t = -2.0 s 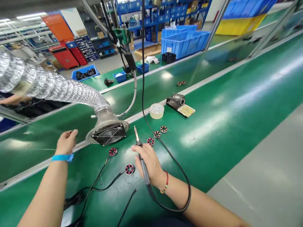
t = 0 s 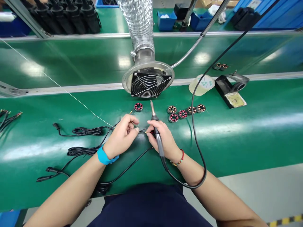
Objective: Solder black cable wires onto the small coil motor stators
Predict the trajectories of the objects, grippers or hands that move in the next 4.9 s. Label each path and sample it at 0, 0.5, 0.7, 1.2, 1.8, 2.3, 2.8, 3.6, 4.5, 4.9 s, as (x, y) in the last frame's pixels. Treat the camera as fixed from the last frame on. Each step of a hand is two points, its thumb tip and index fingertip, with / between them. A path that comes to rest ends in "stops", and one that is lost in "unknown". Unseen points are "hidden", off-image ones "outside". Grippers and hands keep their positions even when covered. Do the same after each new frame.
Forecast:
soldering iron: (158, 134) (160, 133) (160, 133) (160, 131) (164, 134) (189, 147) (186, 147) (166, 138) (159, 139) (160, 138)
bundled black cable: (90, 131) (97, 130) (97, 131) (101, 131) (107, 132) (112, 133) (113, 133) (112, 134) (85, 137) (87, 137)
left hand: (137, 127)/(138, 123) (143, 131)/(143, 134) (144, 132)/(145, 134) (141, 131)/(144, 134) (141, 131)/(145, 132) (141, 132)/(143, 134) (141, 132)/(143, 135) (141, 131)/(143, 134) (143, 129)/(144, 130) (144, 132)/(146, 134)
right hand: (148, 132)/(147, 122) (149, 133)/(150, 120) (149, 133)/(150, 121) (152, 131)/(151, 119) (155, 129)/(153, 118) (165, 136)/(164, 136) (164, 136)/(164, 138) (154, 131)/(152, 120) (147, 134)/(145, 123) (148, 134)/(147, 121)

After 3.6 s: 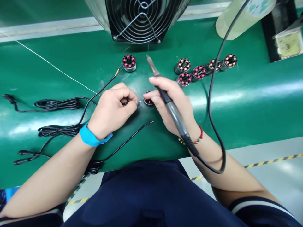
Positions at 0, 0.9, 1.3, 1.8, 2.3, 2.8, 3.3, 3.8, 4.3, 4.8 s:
soldering iron: (171, 108) (161, 111) (162, 109) (164, 110) (153, 109) (213, 129) (222, 122) (223, 121) (222, 120) (219, 121)
red coil motor stator: (148, 99) (140, 98) (142, 96) (147, 97) (144, 96) (152, 98) stops
bundled black cable: (61, 104) (50, 106) (47, 106) (54, 104) (57, 105) (62, 106) (64, 105) (63, 105) (64, 105) (65, 105)
right hand: (152, 99)/(149, 81) (142, 105)/(136, 86) (143, 105)/(140, 82) (153, 104)/(143, 87) (143, 98)/(135, 84) (167, 102)/(166, 91) (176, 103)/(172, 111) (177, 102)/(172, 108) (180, 100)/(173, 106) (175, 103)/(171, 111)

